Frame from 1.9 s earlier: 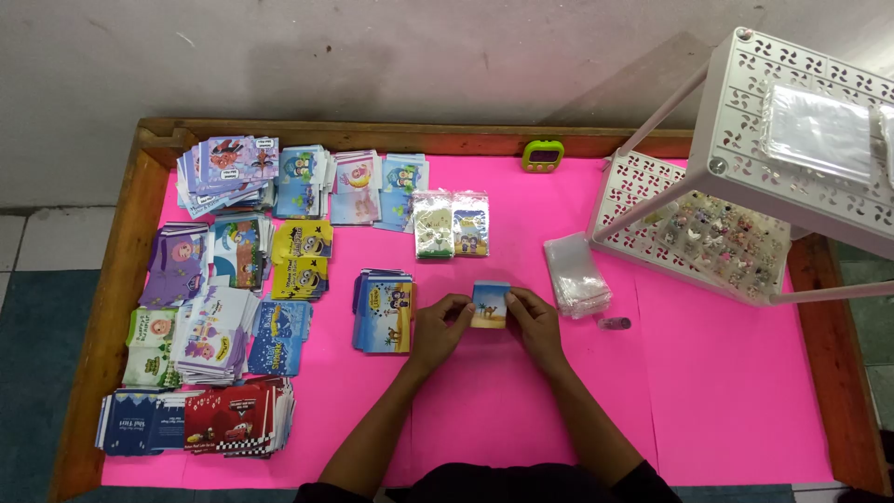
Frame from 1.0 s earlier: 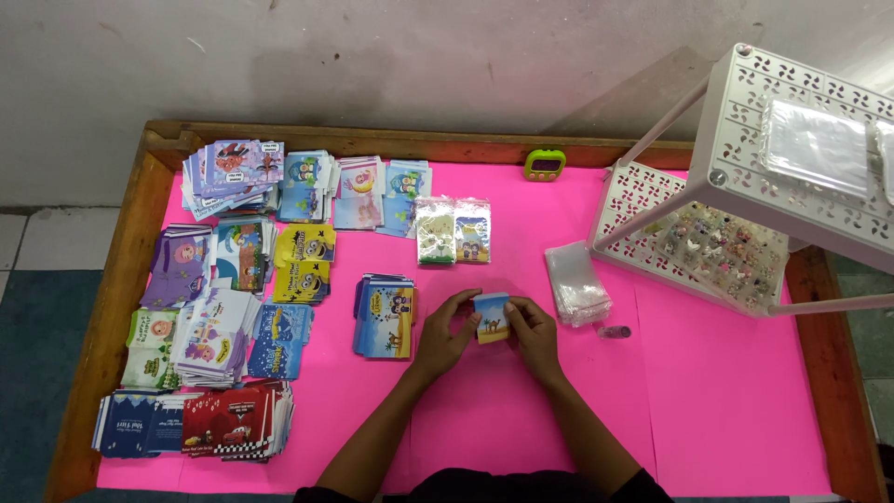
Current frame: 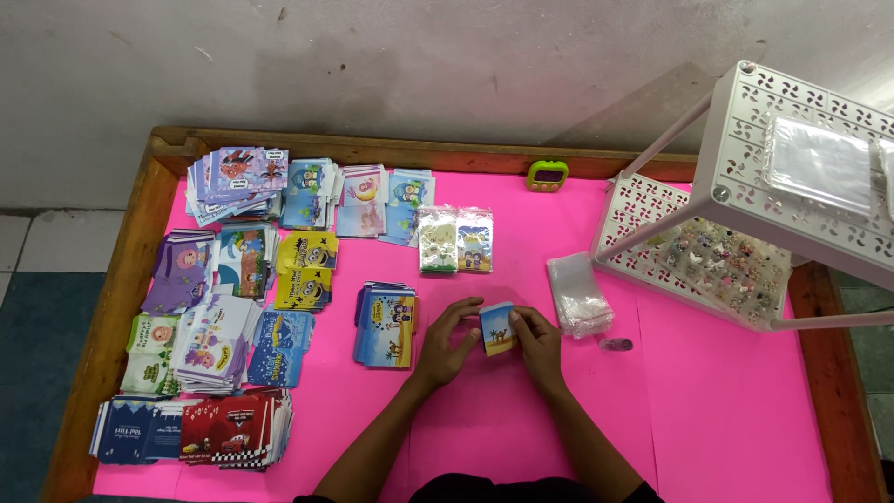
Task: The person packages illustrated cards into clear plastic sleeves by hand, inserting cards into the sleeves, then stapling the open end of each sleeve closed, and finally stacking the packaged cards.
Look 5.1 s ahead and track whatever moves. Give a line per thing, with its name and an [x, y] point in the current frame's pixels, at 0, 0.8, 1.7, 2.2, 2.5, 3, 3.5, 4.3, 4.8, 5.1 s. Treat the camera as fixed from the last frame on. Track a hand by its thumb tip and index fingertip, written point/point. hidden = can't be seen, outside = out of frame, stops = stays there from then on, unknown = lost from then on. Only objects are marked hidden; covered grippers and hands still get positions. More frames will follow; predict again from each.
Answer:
blue illustrated card envelope: [497, 328] [492, 335] [486, 350] [486, 349] [485, 351] [486, 352] [463, 330] [486, 330] [487, 344] [485, 354]
left hand: [478, 326]/[484, 309] [476, 334]/[445, 276] [482, 322]/[484, 321] [482, 323]/[484, 319] [483, 324]/[484, 320] [482, 320]/[483, 321] [451, 301]/[452, 305] [479, 319]/[468, 296] [485, 322]/[481, 308] [484, 322]/[485, 321]
right hand: [513, 314]/[504, 312] [507, 318]/[500, 316] [490, 331]/[482, 330] [490, 329]/[483, 329] [490, 330]/[484, 328] [489, 331]/[482, 330] [493, 333]/[490, 337] [496, 319]/[489, 318] [487, 326]/[484, 330] [485, 332]/[482, 334]

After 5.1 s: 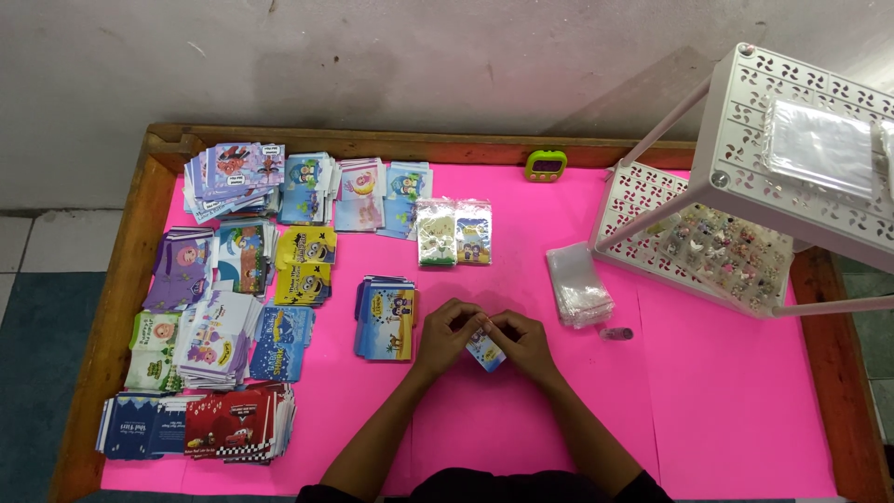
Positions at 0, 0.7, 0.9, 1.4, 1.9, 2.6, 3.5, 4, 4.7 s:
blue illustrated card envelope: [485, 347] [485, 350] [475, 337] [477, 336] [449, 315] [456, 318] [497, 304] [495, 300] [497, 324]
left hand: [483, 314]/[484, 314] [485, 315]/[484, 318] [469, 305]/[470, 309] [471, 309]/[470, 309] [436, 291]/[438, 295] [440, 291]/[442, 295] [481, 317]/[477, 311] stops
right hand: [485, 325]/[482, 327] [491, 323]/[488, 328] [494, 326]/[494, 331] [495, 318]/[486, 314] [505, 325]/[502, 326] [503, 325]/[501, 326] [495, 319]/[516, 291] [514, 313]/[529, 292] [574, 283]/[573, 284]

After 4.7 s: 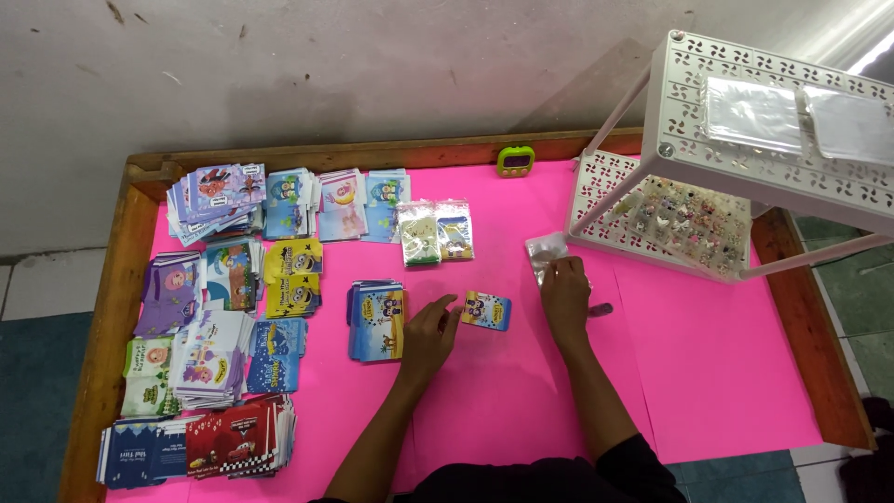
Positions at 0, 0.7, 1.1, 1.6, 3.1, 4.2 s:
blue illustrated card envelope: [486, 310] [486, 310] [486, 310] [481, 312] [480, 305] [465, 303]
clear plastic sleeve: [553, 263] [481, 303] [464, 298] [431, 290] [437, 289] [457, 299]
left hand: [461, 306]/[457, 298] [481, 320]/[477, 298] [444, 298]/[448, 289] [436, 295]/[441, 292] [442, 297]/[436, 290] [455, 307]/[443, 286]
right hand: [553, 268]/[552, 269] [484, 299]/[483, 296] [490, 298]/[488, 284] [490, 308]/[497, 301] [488, 302]/[493, 292] [486, 313]/[486, 306]

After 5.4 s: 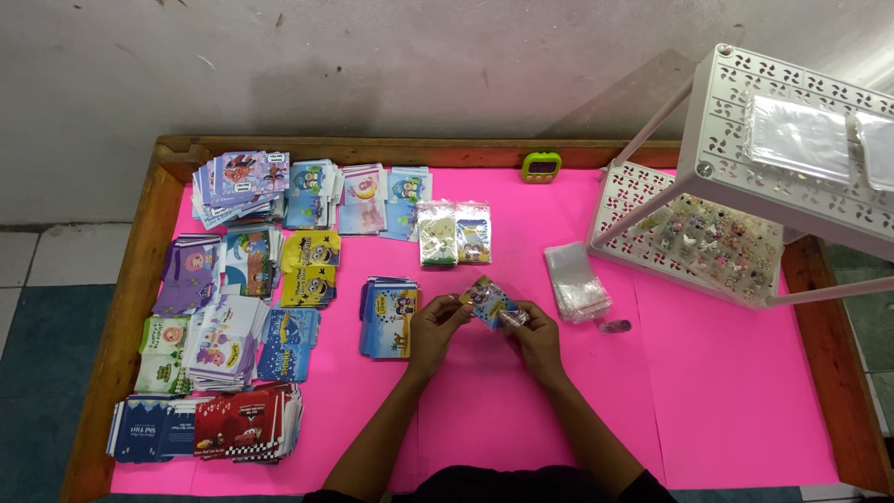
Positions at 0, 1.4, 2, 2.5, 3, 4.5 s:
blue illustrated card envelope: [487, 302] [485, 302] [471, 294] [485, 297] [488, 297] [474, 240]
clear plastic sleeve: [493, 305] [491, 304] [472, 291] [485, 294] [488, 292] [474, 234]
right hand: [501, 320]/[505, 309] [500, 321]/[505, 318] [539, 300]/[507, 296] [501, 310]/[497, 309] [500, 313]/[499, 309] [491, 254]/[500, 248]

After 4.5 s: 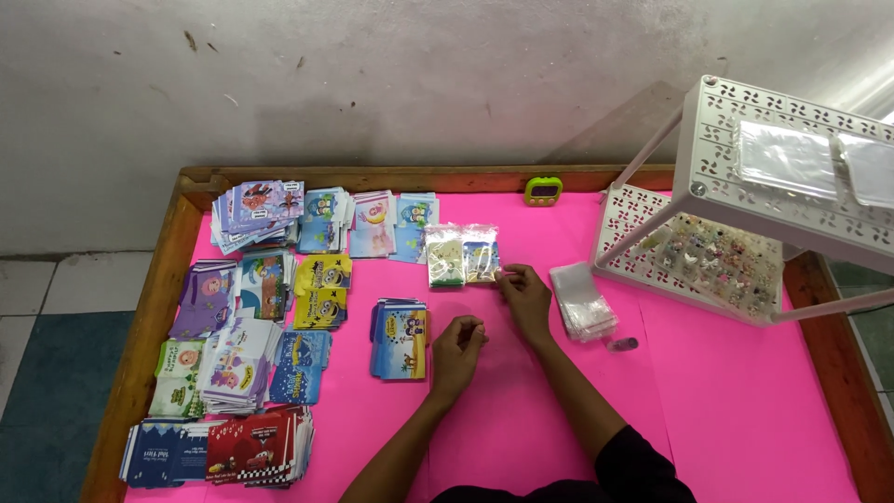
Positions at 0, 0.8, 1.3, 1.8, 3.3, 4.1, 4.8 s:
blue illustrated card with white back: [401, 342] [401, 342] [398, 338] [398, 338] [490, 348] [490, 334] [489, 334]
small purple tool: [623, 344] [623, 344] [623, 344] [623, 344] [623, 344] [540, 356] [528, 370]
left hand: [479, 326]/[482, 323] [446, 316]/[443, 309] [434, 330]/[413, 324] [414, 324]/[409, 329] [504, 327]/[500, 310] [497, 350]/[504, 337] [498, 350]/[504, 344]
right hand: [498, 275]/[506, 269] [499, 301]/[502, 299] [502, 326]/[502, 323] [503, 328]/[501, 324] [612, 348]/[677, 354] [529, 354]/[533, 341] [518, 364]/[522, 356]

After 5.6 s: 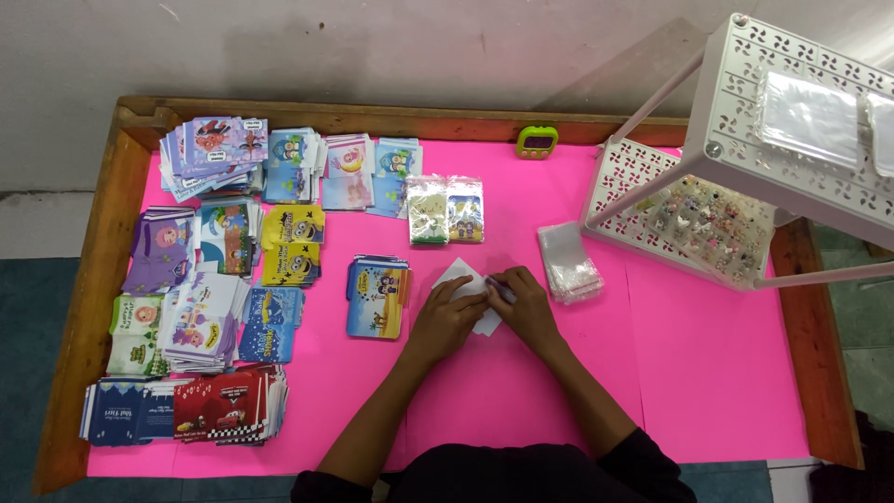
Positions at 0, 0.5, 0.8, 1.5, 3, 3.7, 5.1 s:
small purple tool: [500, 289] [497, 288] [517, 309] [518, 324] [501, 291] [506, 337] [506, 295]
right hand: [488, 288]/[493, 278] [484, 284]/[488, 275] [506, 308]/[510, 298] [506, 321]/[511, 312] [487, 290]/[494, 281] [494, 334]/[499, 328] [495, 294]/[500, 286]

